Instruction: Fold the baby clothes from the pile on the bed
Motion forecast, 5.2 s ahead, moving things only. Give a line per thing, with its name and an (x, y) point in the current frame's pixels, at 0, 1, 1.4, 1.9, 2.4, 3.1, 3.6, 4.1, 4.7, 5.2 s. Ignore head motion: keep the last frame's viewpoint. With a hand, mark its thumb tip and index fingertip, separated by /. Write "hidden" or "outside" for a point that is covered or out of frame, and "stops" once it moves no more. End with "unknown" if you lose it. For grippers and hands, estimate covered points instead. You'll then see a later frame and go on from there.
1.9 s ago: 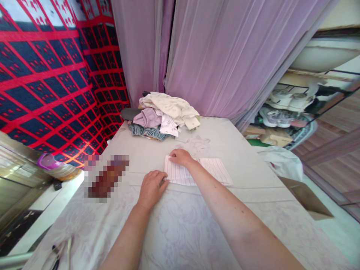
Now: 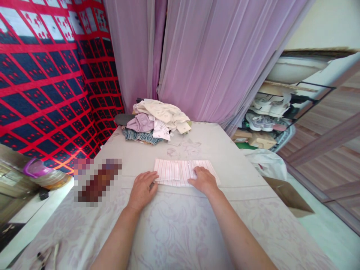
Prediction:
right hand: (191, 179)/(194, 173) (185, 173)/(186, 163) (187, 189)/(182, 183) (210, 185)/(203, 179) (221, 183)/(216, 182) (220, 183)/(216, 181) (221, 183)/(216, 181) (204, 173)/(200, 167) (214, 178)/(216, 181) (212, 175)/(214, 177)

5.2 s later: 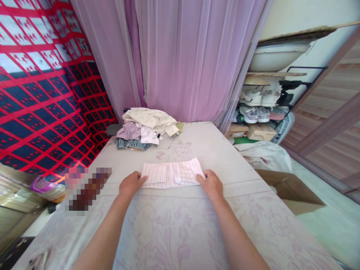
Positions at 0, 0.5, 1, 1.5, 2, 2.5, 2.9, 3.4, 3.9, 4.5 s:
left hand: (144, 176)/(139, 179) (152, 179)/(148, 170) (179, 181)/(182, 176) (179, 167)/(180, 167) (177, 166)/(179, 166) (182, 166)/(182, 164) (193, 176)/(191, 167) (195, 180)/(192, 166) (147, 182)/(147, 175) (149, 185)/(147, 179)
right hand: (199, 175)/(202, 176) (205, 171)/(206, 163) (188, 173)/(186, 167) (189, 184)/(187, 179) (187, 183)/(184, 176) (186, 187)/(183, 180) (201, 173)/(198, 166) (213, 171)/(209, 168) (213, 182)/(208, 176) (189, 185)/(186, 177)

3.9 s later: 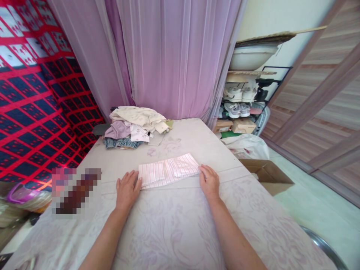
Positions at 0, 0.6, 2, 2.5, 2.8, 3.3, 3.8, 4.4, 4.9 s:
left hand: (140, 178)/(139, 172) (142, 181)/(139, 176) (143, 184)/(143, 176) (144, 184)/(143, 176) (144, 184)/(143, 176) (144, 185)/(146, 179) stops
right hand: (202, 172)/(197, 168) (180, 177)/(177, 170) (167, 173)/(165, 167) (156, 167)/(155, 166) (144, 167)/(144, 167) (140, 168)/(140, 169) (139, 166)/(140, 167) (150, 165)/(148, 161) (179, 177)/(176, 170)

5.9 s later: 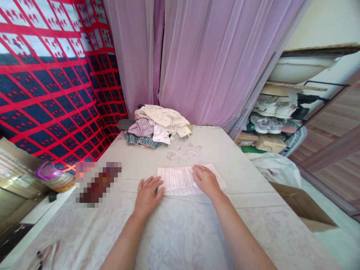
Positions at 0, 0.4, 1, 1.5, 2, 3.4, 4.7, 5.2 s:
pink and white striped baby garment: (190, 179) (189, 180) (189, 179) (190, 179) (191, 179) (183, 179) stops
right hand: (194, 174)/(191, 170) (192, 178)/(189, 170) (222, 180)/(222, 180) (219, 182)/(221, 183) (219, 182)/(220, 181) (216, 185)/(214, 179) (211, 184)/(207, 183) (211, 184)/(206, 183)

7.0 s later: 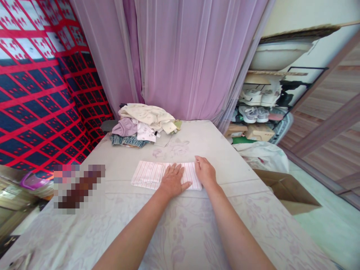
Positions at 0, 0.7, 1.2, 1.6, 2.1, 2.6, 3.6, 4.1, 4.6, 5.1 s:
left hand: (191, 183)/(184, 169) (190, 182)/(182, 167) (185, 182)/(184, 171) (177, 191)/(183, 184) (176, 192)/(182, 183) (175, 194)/(181, 182) (171, 190)/(167, 176) (173, 193)/(177, 181) (198, 191)/(197, 175) (185, 173)/(184, 167)
right hand: (196, 163)/(194, 157) (199, 173)/(197, 169) (198, 180)/(200, 184) (203, 178)/(200, 182) (197, 182)/(201, 187) (196, 179)/(200, 182) (200, 178)/(203, 176) (207, 175)/(204, 174) (212, 173)/(205, 174) (209, 173)/(203, 172)

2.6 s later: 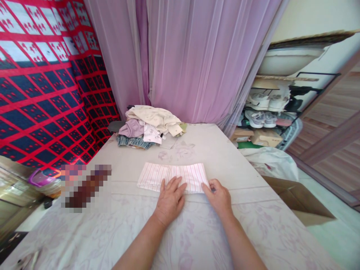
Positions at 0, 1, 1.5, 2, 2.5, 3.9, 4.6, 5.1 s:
pink and white striped baby garment: (174, 177) (177, 178) (176, 177) (176, 177) (171, 177) (157, 177) stops
left hand: (180, 197)/(187, 185) (176, 194)/(172, 179) (179, 197)/(183, 185) (205, 196)/(204, 179) (192, 177)/(190, 170) (144, 179)/(141, 173) (154, 179)/(154, 171) (147, 175)/(144, 178)
right hand: (203, 183)/(207, 187) (207, 183)/(209, 181) (214, 180)/(211, 178) (220, 178)/(212, 179) (216, 177)/(210, 177) (168, 187)/(165, 182) (158, 176)/(158, 169) (168, 178)/(173, 181)

